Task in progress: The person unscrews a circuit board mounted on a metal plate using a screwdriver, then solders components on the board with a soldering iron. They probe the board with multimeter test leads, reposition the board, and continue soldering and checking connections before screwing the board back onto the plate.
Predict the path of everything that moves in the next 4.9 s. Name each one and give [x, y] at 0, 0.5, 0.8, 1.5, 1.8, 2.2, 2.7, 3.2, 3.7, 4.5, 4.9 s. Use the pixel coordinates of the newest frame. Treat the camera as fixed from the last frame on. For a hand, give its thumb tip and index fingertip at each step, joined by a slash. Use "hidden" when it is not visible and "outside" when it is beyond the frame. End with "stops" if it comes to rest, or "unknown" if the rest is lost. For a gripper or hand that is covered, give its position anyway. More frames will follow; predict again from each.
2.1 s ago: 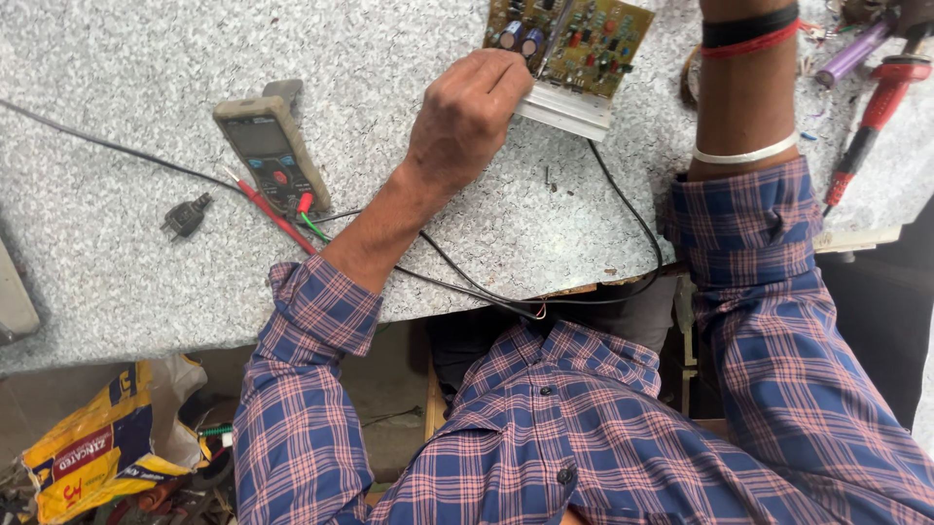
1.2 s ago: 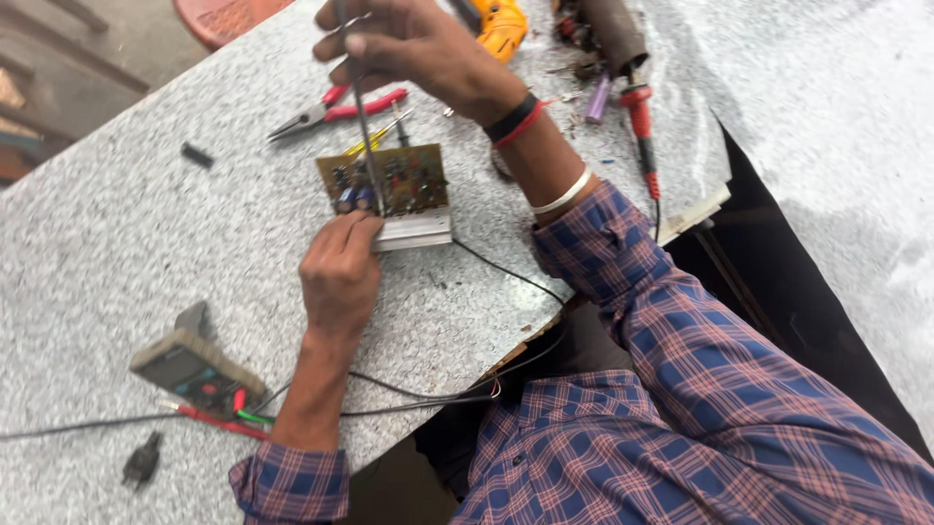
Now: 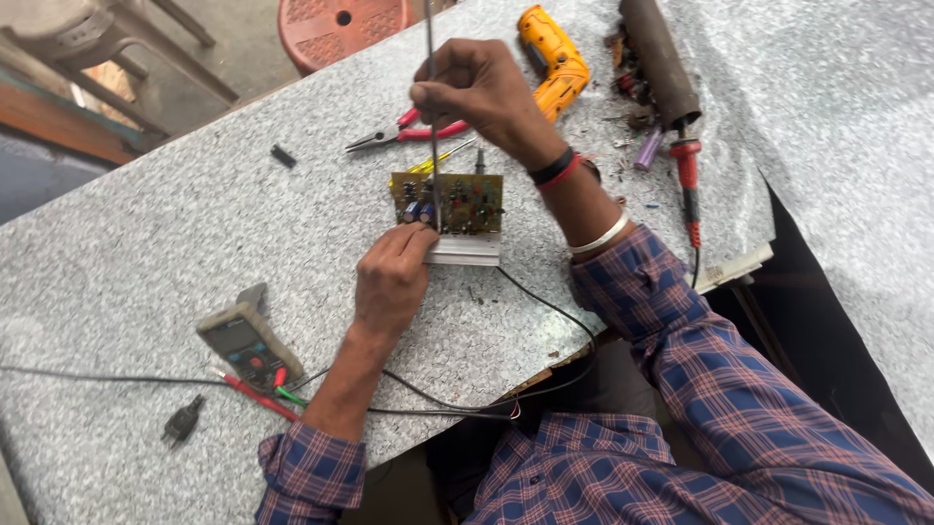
circuit board with metal heat sink: [450, 216] [451, 220] [452, 219] [453, 221] [461, 219] [474, 219] [484, 222] [492, 235] [518, 284] stops
long screwdriver with teal handle: [430, 61] [420, 59] [425, 61] [420, 69] [430, 66] [429, 82] [446, 71] [449, 85] [447, 146] [445, 147] [501, 124]
left hand: [423, 247]/[433, 234] [431, 256]/[439, 243] [438, 254]/[442, 245] [436, 253]/[444, 245] [438, 256]/[448, 246] [458, 244]/[460, 246] [462, 247]/[465, 252] [476, 266]/[476, 268] [503, 313]/[502, 312] [496, 323]/[500, 317] [497, 315]/[498, 310]
right hand: [419, 91]/[426, 88] [414, 77]/[421, 76] [411, 78]/[429, 85] [427, 71]/[406, 83] [426, 68]/[421, 71] [430, 67]/[425, 81] [442, 65]/[440, 72] [448, 77]/[436, 102] [447, 154]/[440, 176] [453, 178]/[447, 193] [494, 117]/[476, 127]

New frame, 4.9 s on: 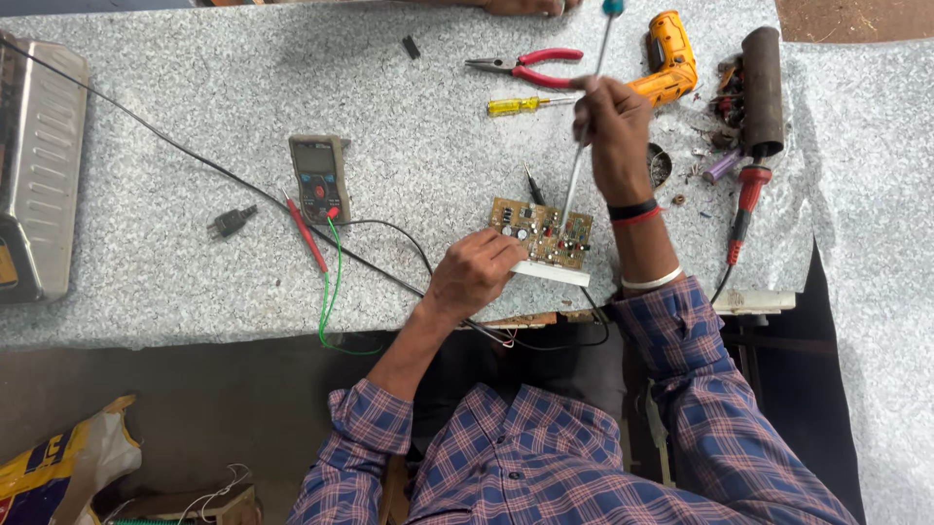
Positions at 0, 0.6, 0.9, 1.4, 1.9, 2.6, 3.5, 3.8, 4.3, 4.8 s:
circuit board with metal heat sink: [540, 242] [524, 217] [513, 204] [494, 176] [494, 194] [505, 233] [498, 251] [495, 258] [523, 276] [523, 281]
long screwdriver with teal handle: [593, 95] [556, 120] [561, 123] [567, 118] [554, 156] [577, 167] stops
left hand: [516, 259]/[519, 254] [511, 247]/[509, 240] [500, 226]/[492, 220] [473, 190]/[478, 181] [468, 202]/[475, 184] [474, 191]/[485, 179] [477, 239]/[457, 227] [482, 245]/[464, 231] [505, 319]/[498, 290] [516, 262]/[496, 238]
right hand: [591, 83]/[571, 89] [567, 144]/[573, 137] [569, 143]/[577, 137] [574, 142]/[582, 136] [562, 167]/[572, 161] [528, 218]/[533, 165] [530, 287]/[549, 193] [573, 259]/[565, 212] [555, 275]/[567, 220] [550, 295]/[558, 227]

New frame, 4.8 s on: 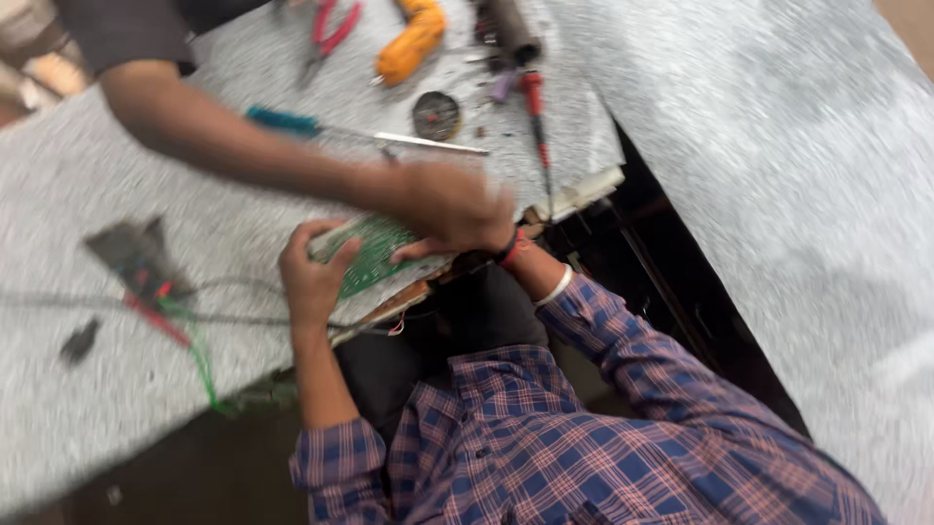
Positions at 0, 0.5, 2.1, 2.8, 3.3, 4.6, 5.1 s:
circuit board with metal heat sink: [371, 252] [378, 233] [378, 234] [372, 232] [380, 221] [357, 204] [356, 215]
left hand: [359, 239]/[334, 226] [367, 227]/[344, 215] [268, 55]/outside [225, 1]/outside [212, 28]/outside unknown
right hand: [398, 253]/[370, 191] [397, 249]/[375, 180] [394, 222]/[386, 174] [391, 224]/[383, 177] [400, 215]/[393, 174] [364, 197]/[363, 159] [369, 200]/[365, 164]

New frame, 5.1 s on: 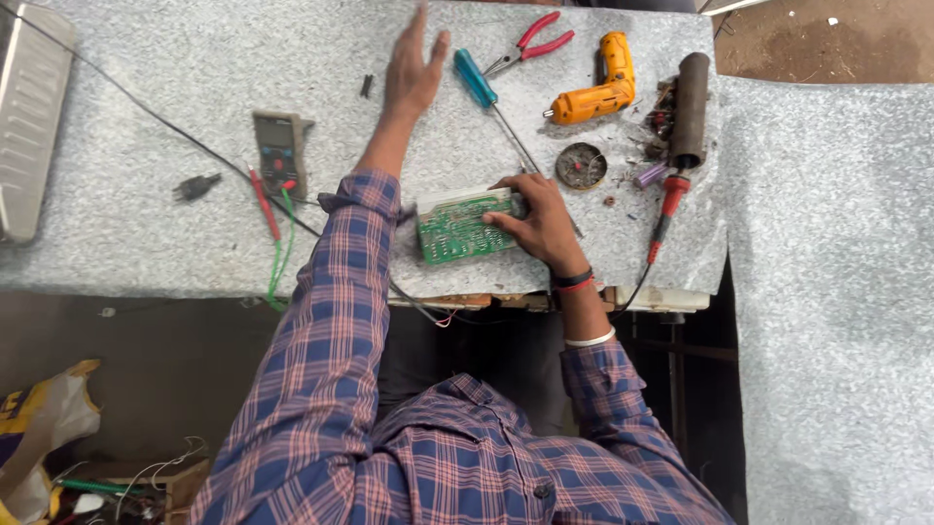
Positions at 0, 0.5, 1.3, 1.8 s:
left hand: [457, 17]/outside [471, 63]/[448, 32] [470, 88]/[457, 59] [467, 88]/[456, 60]
right hand: [485, 219]/[499, 188] [499, 209]/[518, 182] [497, 211]/[514, 183] [493, 203]/[511, 174]

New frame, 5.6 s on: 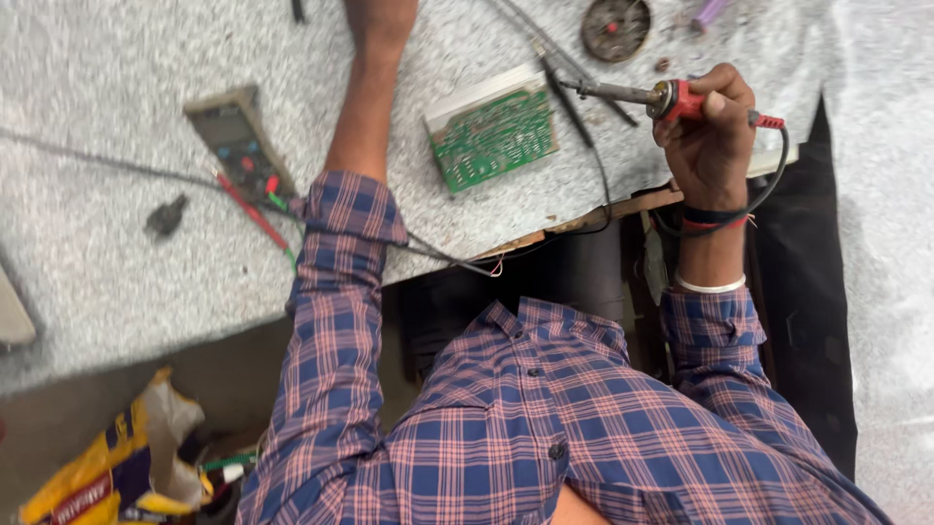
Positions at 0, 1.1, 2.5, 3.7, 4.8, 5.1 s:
circuit board with metal heat sink: [490, 130] [490, 130] [492, 104] stops
red and black soldering iron: [683, 102] [631, 105] [564, 127] stops
right hand: [721, 94]/[703, 92] [662, 102]/[647, 91] [571, 151]/[576, 120] stops

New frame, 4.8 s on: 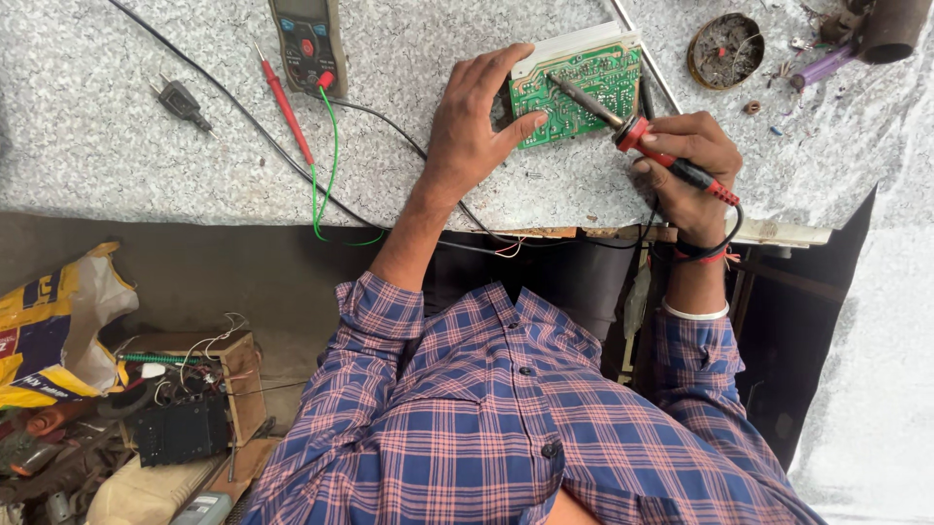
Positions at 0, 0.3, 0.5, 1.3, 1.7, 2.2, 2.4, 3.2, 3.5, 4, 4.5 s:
circuit board with metal heat sink: [575, 86] [574, 86] [574, 86] [575, 87] [574, 87] [575, 85] [575, 87] [573, 86] [572, 87] [551, 74] [547, 75]
red and black soldering iron: [641, 139] [640, 137] [639, 138] [638, 137] [640, 136] [650, 134] [649, 134] [642, 135] [651, 133] [706, 132] [738, 125]
left hand: [549, 122]/[527, 46] [549, 123]/[526, 48] [548, 123]/[525, 48] [549, 122]/[527, 48] [548, 121]/[526, 48] [549, 123]/[527, 48] [548, 123]/[525, 49] [545, 117]/[515, 43] [543, 116]/[518, 55] [523, 102]/[502, 48] [515, 90]/[497, 46]
right hand: [632, 165]/[644, 140] [632, 165]/[645, 141] [632, 167]/[643, 142] [631, 164]/[645, 139] [630, 163]/[643, 138] [646, 160]/[656, 135] [643, 160]/[655, 134] [635, 163]/[646, 137] [648, 157]/[660, 132] [726, 139]/[720, 130] [778, 129]/[751, 123]

